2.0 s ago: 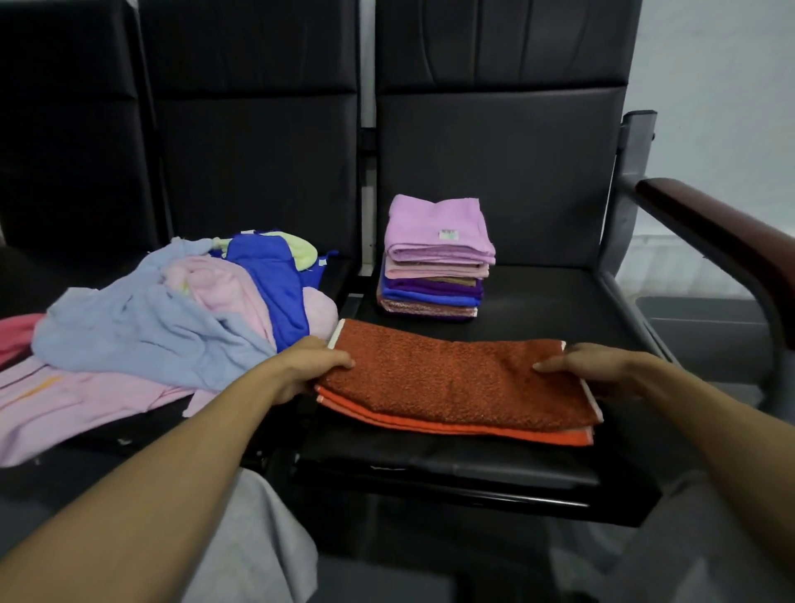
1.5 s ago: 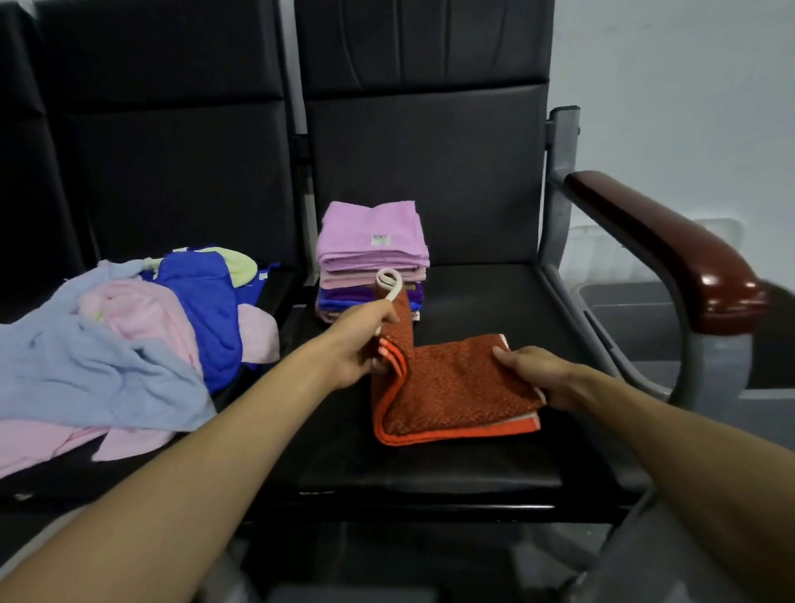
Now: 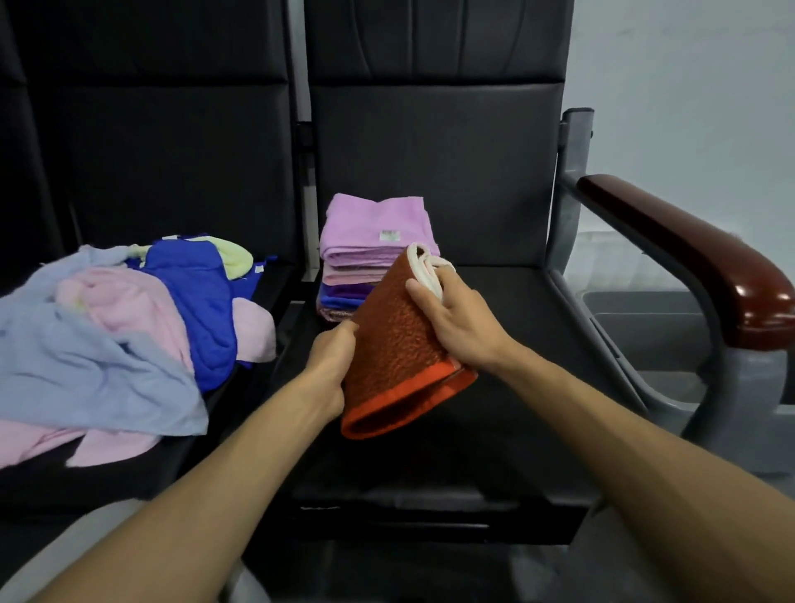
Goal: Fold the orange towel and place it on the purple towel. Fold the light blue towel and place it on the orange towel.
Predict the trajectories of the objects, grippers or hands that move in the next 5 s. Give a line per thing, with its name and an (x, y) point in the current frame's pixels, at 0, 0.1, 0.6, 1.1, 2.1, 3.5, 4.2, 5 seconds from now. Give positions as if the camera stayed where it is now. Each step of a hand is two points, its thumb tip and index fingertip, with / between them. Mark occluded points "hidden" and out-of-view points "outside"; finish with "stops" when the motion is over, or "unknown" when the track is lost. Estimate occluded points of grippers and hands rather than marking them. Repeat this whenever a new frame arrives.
orange towel: (397, 348) (393, 336) (376, 286) (384, 184) (372, 206) stops
light blue towel: (82, 361) (82, 361) (82, 361) (82, 361) (82, 361) (37, 347) (58, 397) (32, 265)
left hand: (363, 327)/(379, 332) (360, 322)/(372, 330) (341, 287)/(338, 276) (348, 171)/(342, 147) (254, 304)/(272, 286) (41, 341)/(32, 344) (27, 352)/(47, 360) outside/(55, 151)
right hand: (409, 279)/(411, 278) (412, 263)/(405, 265) (407, 273)/(424, 256) (417, 169)/(422, 167) (363, 267)/(353, 259) (138, 303)/(163, 297) (106, 344)/(126, 338) (168, 139)/(144, 118)

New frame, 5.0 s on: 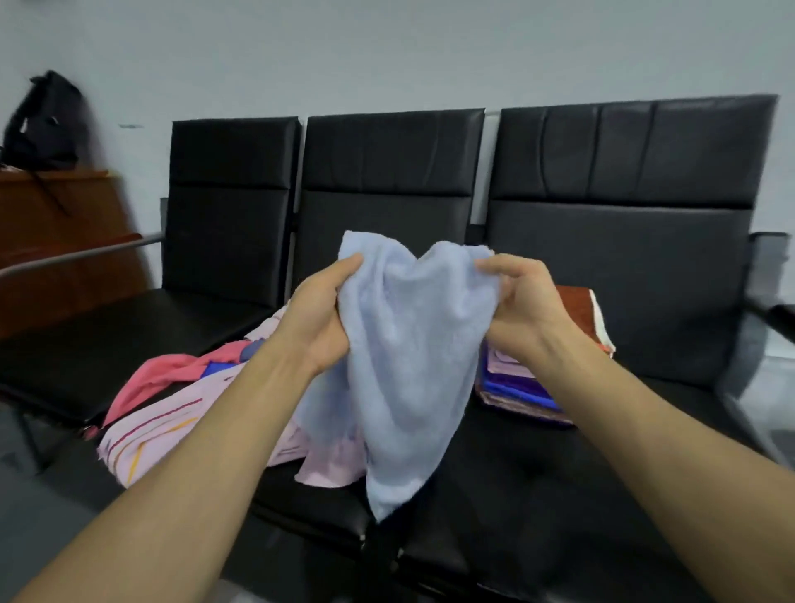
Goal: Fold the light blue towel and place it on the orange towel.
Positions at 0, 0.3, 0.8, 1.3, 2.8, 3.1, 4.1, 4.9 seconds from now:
light blue towel: (407, 354) (532, 413) (562, 487) (564, 498) (618, 375) (640, 343) (654, 360) (624, 383)
left hand: (361, 261)/(387, 268) (483, 324)/(501, 323) (514, 416)/(513, 414) (485, 419)/(481, 412) (501, 228)/(513, 237) (486, 133)/(501, 142) (470, 157)/(479, 144) (488, 185)/(476, 186)
right hand: (468, 271)/(456, 257) (620, 288)/(615, 302) (639, 426)/(661, 425) (707, 532)/(730, 540) outside outside outside outside

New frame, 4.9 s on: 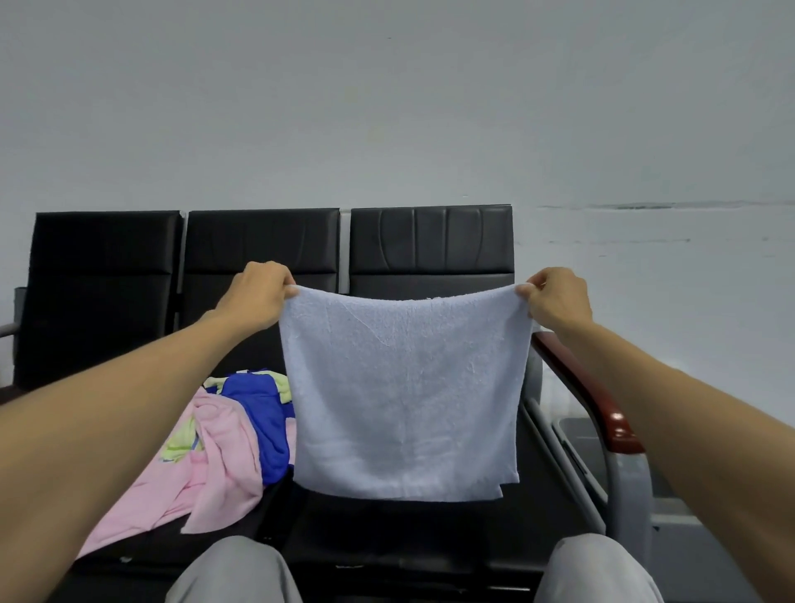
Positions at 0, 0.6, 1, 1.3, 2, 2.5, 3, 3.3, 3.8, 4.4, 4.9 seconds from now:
light blue towel: (405, 395) (399, 425) (396, 416) (405, 432) (414, 467) (414, 480) (413, 484) (415, 482) (414, 492) (440, 484) (462, 491)
left hand: (294, 287)/(290, 286) (283, 314)/(287, 313) (270, 310)/(271, 311) (281, 320)/(282, 326) (335, 427)/(339, 426) (324, 490)/(329, 493) (340, 484)/(315, 473) (343, 458)/(337, 458) (344, 480)/(330, 477) (405, 429)/(411, 430) (495, 445)/(501, 462)
right hand: (523, 284)/(524, 293) (519, 331)/(519, 317) (522, 328)/(512, 314) (515, 319)/(504, 312) (501, 419)/(490, 416) (510, 483)/(510, 484) (487, 479)/(508, 486) (480, 457)/(484, 462) (492, 484)/(506, 494) (496, 471)/(489, 476) (496, 481)/(492, 492)

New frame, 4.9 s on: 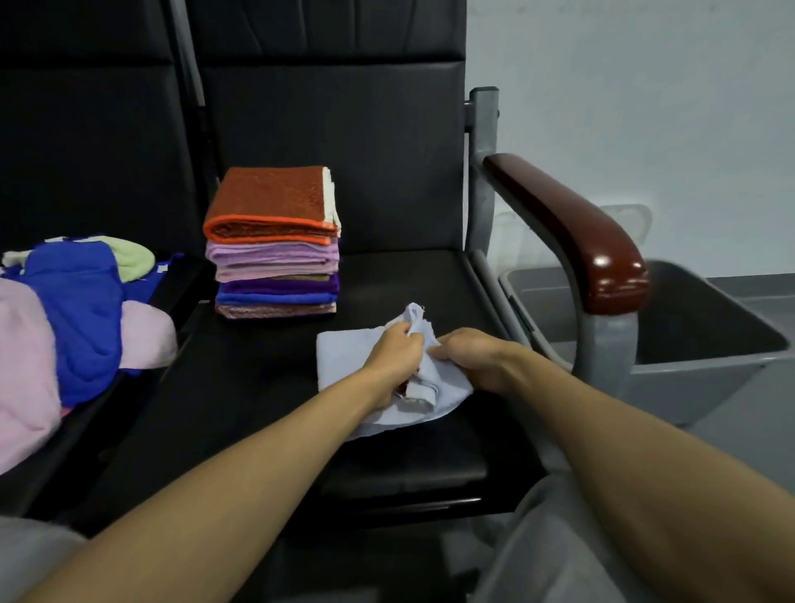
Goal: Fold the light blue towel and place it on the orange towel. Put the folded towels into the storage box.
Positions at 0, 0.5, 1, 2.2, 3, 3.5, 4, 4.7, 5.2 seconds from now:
light blue towel: (379, 377) (395, 378) (321, 353) (276, 169) (280, 186) (280, 186) (280, 186) (280, 186) (281, 193)
left hand: (424, 315)/(434, 336) (342, 347)/(364, 355) (284, 322)/(295, 331) (229, 146)/(227, 143) (160, 165)/(167, 143) (117, 197)/(136, 191) (200, 259)/(208, 264) (134, 75)/(133, 100) (258, 165)/(202, 186)
right hand: (427, 358)/(422, 371) (408, 300)/(425, 335) (290, 286)/(319, 300) (314, 143)/(320, 148) (334, 176)/(344, 170) (377, 249)/(366, 250) (368, 280)/(360, 274) (294, 91)/(332, 117) (322, 164)/(357, 204)

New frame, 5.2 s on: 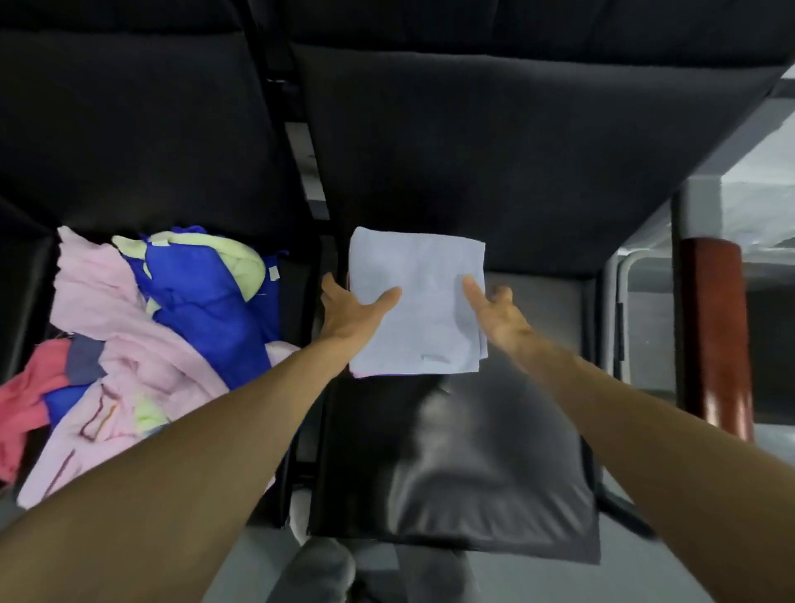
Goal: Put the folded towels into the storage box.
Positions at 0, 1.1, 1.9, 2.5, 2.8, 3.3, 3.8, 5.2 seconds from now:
orange towel: hidden (399, 371) (490, 502) outside outside outside hidden hidden
light blue towel: (416, 302) (397, 309) (476, 417) outside outside outside (715, 323) (643, 311)
stack of folded towels: hidden (395, 377) (480, 500) outside outside outside hidden (649, 361)
left hand: (397, 287)/(325, 270) (377, 305)/(379, 309) (458, 418)/(451, 411) outside outside outside/(785, 300) (708, 309)/(686, 313) (728, 275)/(717, 271)
right hand: (469, 275)/(494, 292) (416, 305)/(416, 317) (516, 415)/(494, 410) outside outside outside (734, 320)/(722, 315) (747, 302)/(735, 293)

